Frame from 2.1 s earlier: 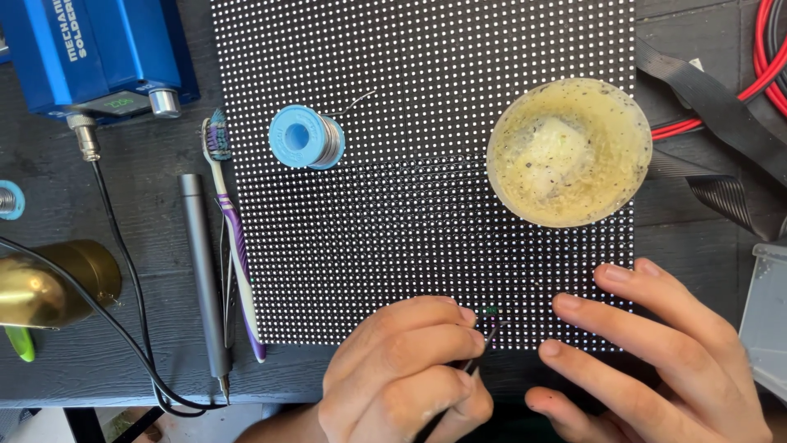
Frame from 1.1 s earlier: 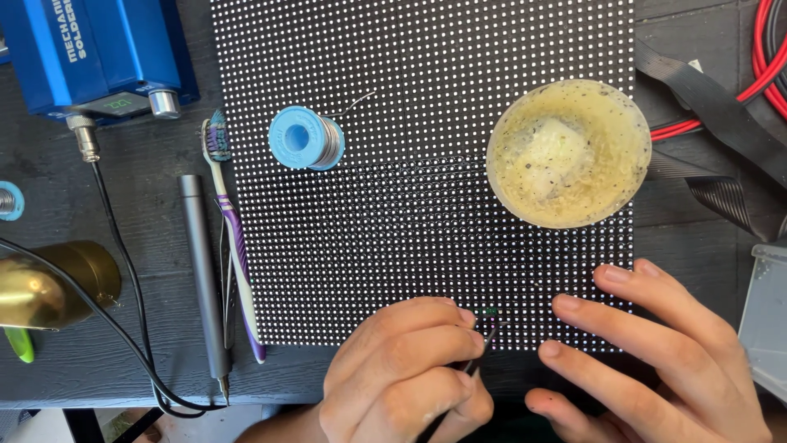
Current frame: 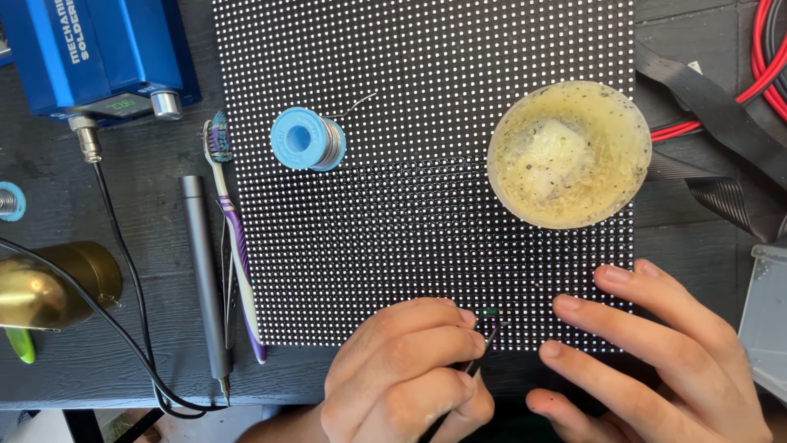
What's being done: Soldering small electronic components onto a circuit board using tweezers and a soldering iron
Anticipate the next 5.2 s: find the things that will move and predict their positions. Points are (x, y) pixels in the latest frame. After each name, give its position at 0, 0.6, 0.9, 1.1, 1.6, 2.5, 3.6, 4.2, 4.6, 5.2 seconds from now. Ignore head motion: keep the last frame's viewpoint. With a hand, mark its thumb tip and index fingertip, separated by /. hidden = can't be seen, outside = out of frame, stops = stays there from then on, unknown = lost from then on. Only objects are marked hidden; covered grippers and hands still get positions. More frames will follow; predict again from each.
left hand: (479, 358)/(464, 381) (475, 355)/(462, 383) (475, 356)/(462, 383) (480, 358)/(464, 381) (472, 352)/(459, 384) (478, 359)/(463, 386) (477, 355)/(464, 385) (471, 341)/(464, 379) (477, 352)/(465, 383) (478, 349)/(465, 381)

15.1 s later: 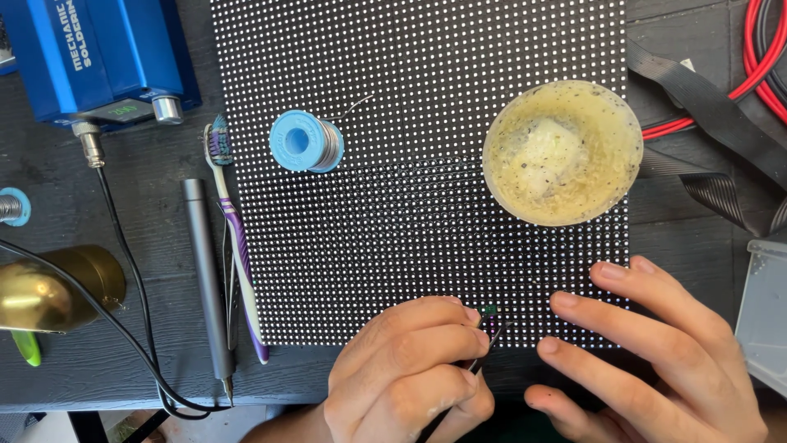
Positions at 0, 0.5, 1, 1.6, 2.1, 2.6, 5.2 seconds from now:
black tweezers: (472, 370) (471, 370) (466, 371) (433, 419) outside outside (278, 243)
left hand: (480, 349)/(467, 379) (480, 357)/(462, 382) (479, 348)/(462, 384) (490, 398)/(465, 414) outside unknown
right hand: (537, 392)/(549, 342) (535, 391)/(547, 341) (537, 394)/(552, 344) (561, 419)/(566, 364) outside outside unknown

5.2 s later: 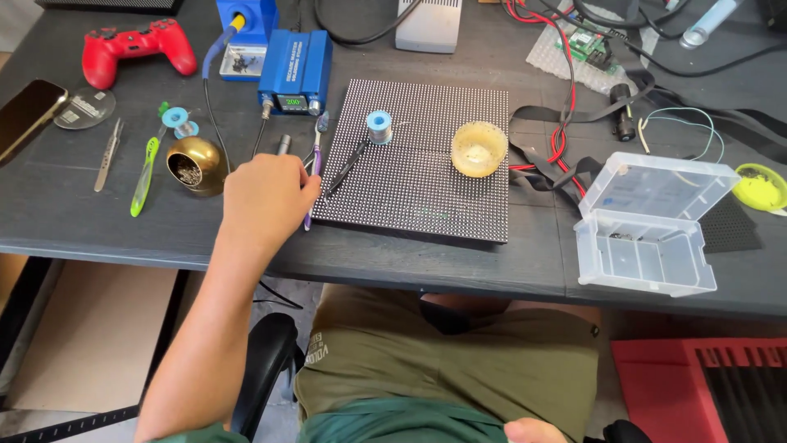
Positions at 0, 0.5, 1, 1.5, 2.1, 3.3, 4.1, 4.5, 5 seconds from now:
purple and white toothbrush: (316, 167) (312, 167) (325, 149) (380, 162) (381, 168) (389, 171) stops
small clear spray bottle: hidden (495, 298) (467, 258) (471, 261) (471, 255) (467, 267) (511, 278) stops
left hand: (309, 176)/(294, 192) (306, 174)/(286, 180) (302, 162)/(296, 156) (372, 152)/(353, 153) (389, 152)/(352, 160) (402, 163)/(359, 162) (415, 163)/(376, 162) (416, 167)/(378, 166) (407, 166)/(370, 163)

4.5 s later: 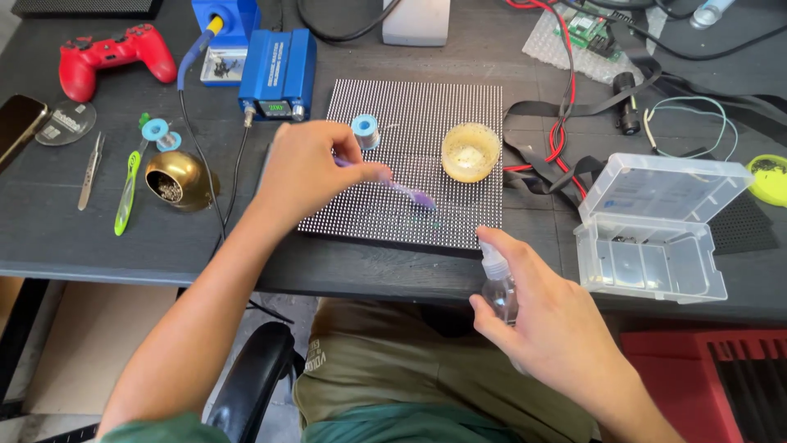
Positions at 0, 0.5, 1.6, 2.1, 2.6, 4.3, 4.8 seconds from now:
purple and white toothbrush: (378, 178) (372, 179) (379, 181) (375, 181) (382, 196) (266, 195) (289, 166)
left hand: (398, 182)/(358, 182) (389, 181)/(350, 179) (402, 189)/(360, 190) (395, 186)/(354, 187) (399, 191)/(350, 183) (246, 195)/(224, 189) (277, 187)/(272, 189)

